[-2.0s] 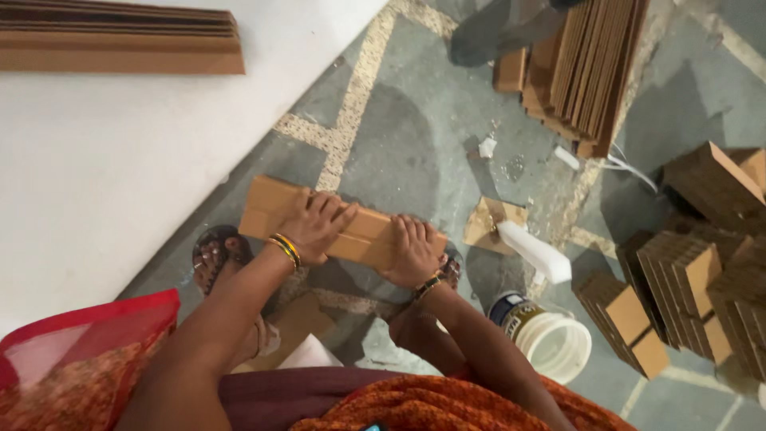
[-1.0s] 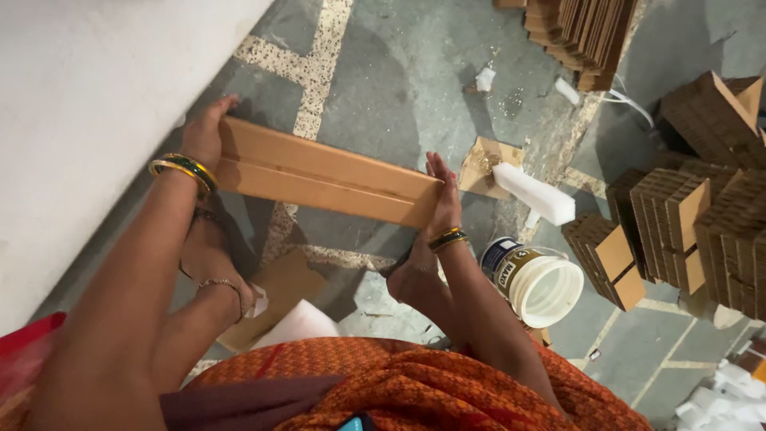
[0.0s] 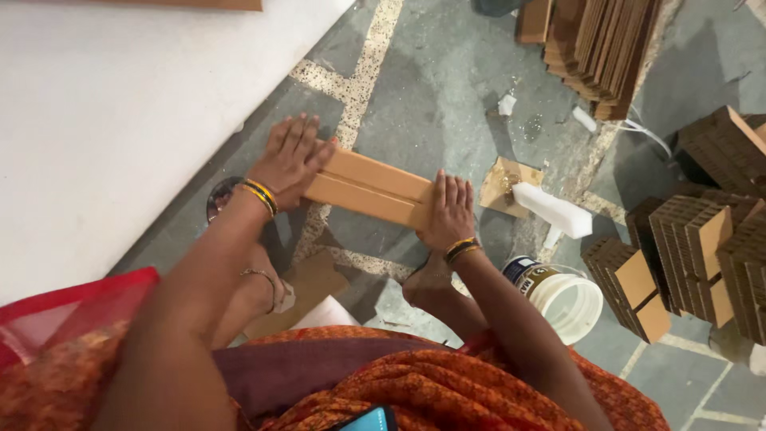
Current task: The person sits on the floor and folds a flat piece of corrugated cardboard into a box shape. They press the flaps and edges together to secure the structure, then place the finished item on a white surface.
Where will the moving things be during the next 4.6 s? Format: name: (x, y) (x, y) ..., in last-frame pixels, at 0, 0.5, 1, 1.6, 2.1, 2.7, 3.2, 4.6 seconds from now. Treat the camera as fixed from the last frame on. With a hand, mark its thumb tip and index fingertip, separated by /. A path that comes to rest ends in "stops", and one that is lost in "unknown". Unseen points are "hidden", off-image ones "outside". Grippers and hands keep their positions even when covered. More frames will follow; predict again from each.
folded cardboard piece with honeycomb blocks: (364, 186) (368, 191) (374, 179) (367, 180) (366, 172) (364, 178) (370, 186) (382, 190)
left hand: (313, 184)/(333, 138) (308, 176)/(334, 146) (314, 175)/(340, 139) (314, 177)/(337, 141) (323, 198)/(346, 136) (346, 185)/(372, 149) (349, 191)/(380, 150) (320, 121)/(283, 112)
right hand: (416, 222)/(443, 168) (418, 229)/(440, 185) (431, 214)/(443, 169) (402, 215)/(422, 165) (397, 201)/(420, 154) (379, 207)/(393, 153) (381, 208)/(398, 155) (486, 186)/(477, 193)

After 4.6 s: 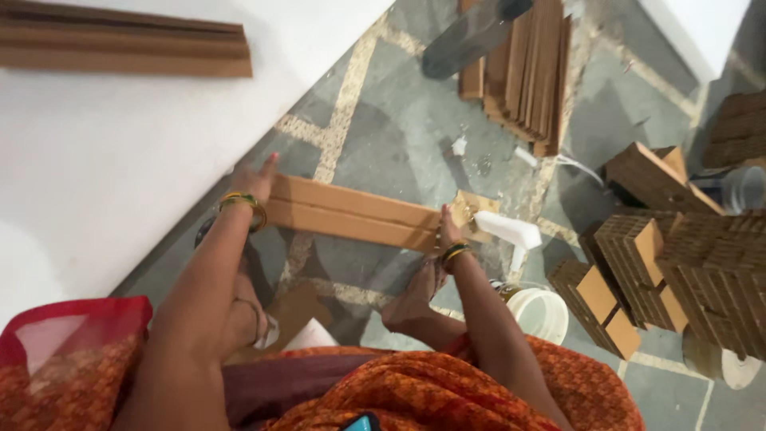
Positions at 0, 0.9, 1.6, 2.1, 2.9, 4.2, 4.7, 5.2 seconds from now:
folded cardboard piece with honeycomb blocks: (352, 214) (347, 212) (339, 217) (338, 221) (321, 223) (329, 217) stops
left hand: (290, 153)/(258, 152) (230, 160)/(251, 183) (238, 161)/(241, 180) (238, 173)/(241, 189) (232, 181)/(238, 195) (232, 172)/(234, 187) (237, 169)/(241, 185) (238, 169)/(241, 184)
right hand: (445, 203)/(441, 213) (451, 204)/(436, 215) (437, 217)/(423, 232) (434, 223)/(423, 229) (431, 225)/(420, 236) (430, 222)/(420, 223) stops

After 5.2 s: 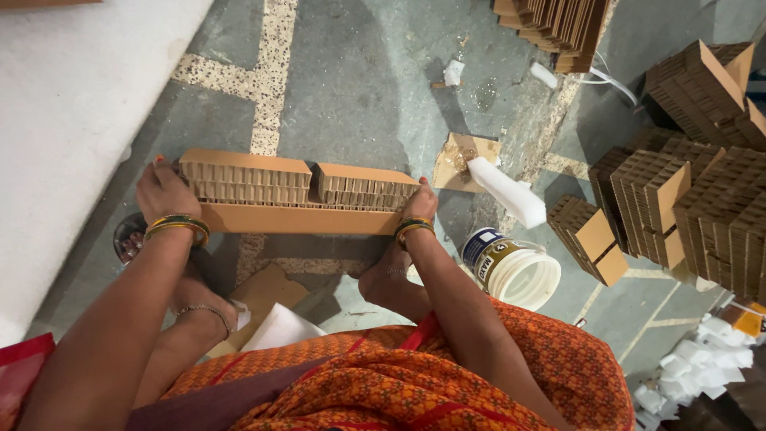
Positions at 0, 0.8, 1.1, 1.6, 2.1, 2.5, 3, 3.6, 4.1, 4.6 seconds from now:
folded cardboard piece with honeycomb blocks: (302, 194) (301, 192) (302, 190) (305, 184) (301, 203) (307, 201) (324, 194) (333, 165) stops
left hand: (158, 157)/(172, 170) (157, 156)/(172, 169) (159, 153)/(174, 166) (136, 134)/(179, 156) (266, 192)/(248, 163) (268, 183)/(254, 170) (193, 163)/(164, 139) (172, 139)/(203, 155) (155, 98)/(184, 130) (131, 107)/(162, 138)
right hand: (425, 184)/(419, 178) (424, 182)/(420, 174) (425, 178)/(417, 177) (441, 169)/(420, 170) (367, 181)/(374, 160) (367, 183)/(378, 157) (449, 179)/(453, 161) (453, 171)/(440, 166) (443, 158)/(439, 144) (447, 161)/(442, 163)

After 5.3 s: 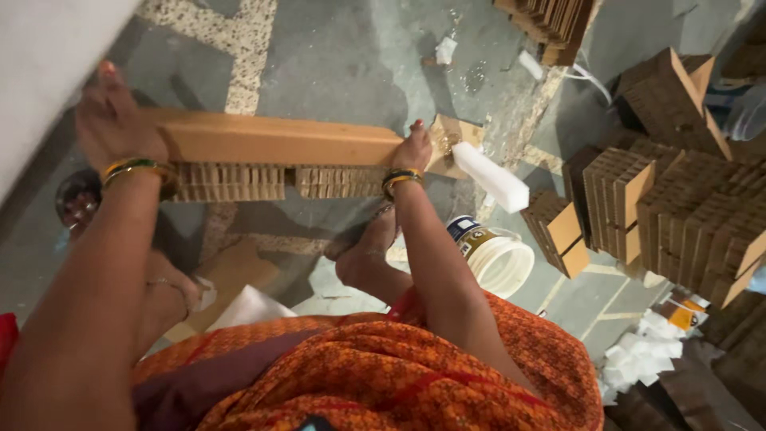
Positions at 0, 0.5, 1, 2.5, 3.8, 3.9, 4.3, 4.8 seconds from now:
folded cardboard piece with honeycomb blocks: (278, 153) (270, 167) (273, 165) (282, 158) (285, 157) stops
right hand: (421, 124)/(413, 126) (411, 133)/(398, 136) (412, 132)/(401, 135) (418, 136)/(403, 141) (420, 133)/(408, 136) stops

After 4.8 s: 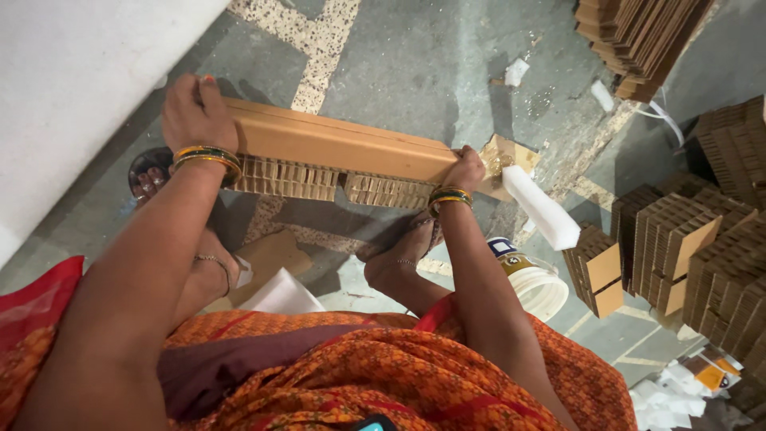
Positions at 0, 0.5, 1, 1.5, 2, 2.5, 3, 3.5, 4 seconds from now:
folded cardboard piece with honeycomb blocks: (337, 153) (339, 163) (340, 150) (337, 171) (335, 169) (332, 170) (330, 161) (341, 169) (338, 163)
left hand: (209, 78)/(205, 91) (227, 87)/(204, 92) (198, 81)/(195, 81) (220, 93)/(211, 105) (208, 87)/(201, 108) (204, 99)/(209, 102) (206, 84)/(204, 98) (301, 135)/(277, 107) (303, 140)/(282, 124)
right hand: (470, 150)/(457, 150) (463, 158)/(455, 157) (479, 184)/(481, 179) (474, 170)/(467, 172) (467, 159)/(445, 161) (455, 171)/(442, 167) (464, 155)/(448, 159) (390, 152)/(408, 129) (381, 150)/(393, 134)

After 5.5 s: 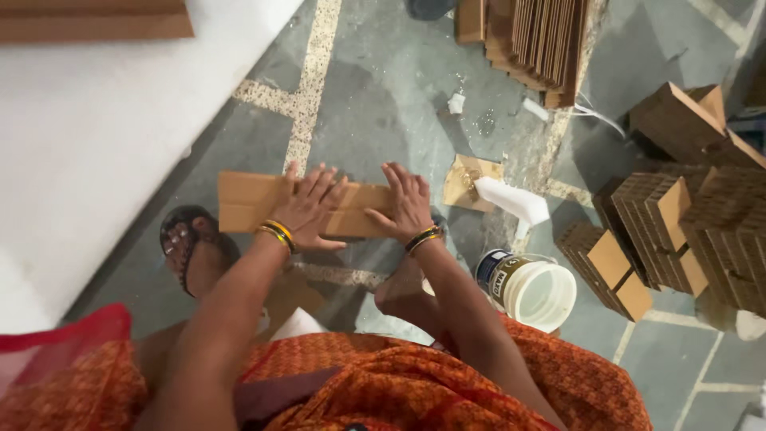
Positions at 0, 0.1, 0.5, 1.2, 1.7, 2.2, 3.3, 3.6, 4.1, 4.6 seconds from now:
folded cardboard piece with honeycomb blocks: (323, 206) (330, 201) (342, 200) (352, 204) (355, 191) (351, 193) (341, 195) (346, 189) (343, 198) (345, 202)
left hand: (340, 242)/(344, 174) (332, 226)/(324, 166) (306, 188)/(292, 166) (282, 168)/(247, 155) (252, 165)/(248, 167) (240, 150)/(248, 174) (236, 142)/(218, 148) (303, 174)/(278, 135) (295, 180)/(283, 150) (340, 185)/(331, 155)
right hand: (372, 203)/(393, 162) (388, 194)/(409, 164) (401, 181)/(416, 155) (444, 175)/(456, 175) (455, 184)/(448, 183) (455, 179)/(444, 193) (446, 169)/(450, 171) (402, 166)/(411, 144) (399, 172)/(409, 148) (377, 178)/(389, 151)

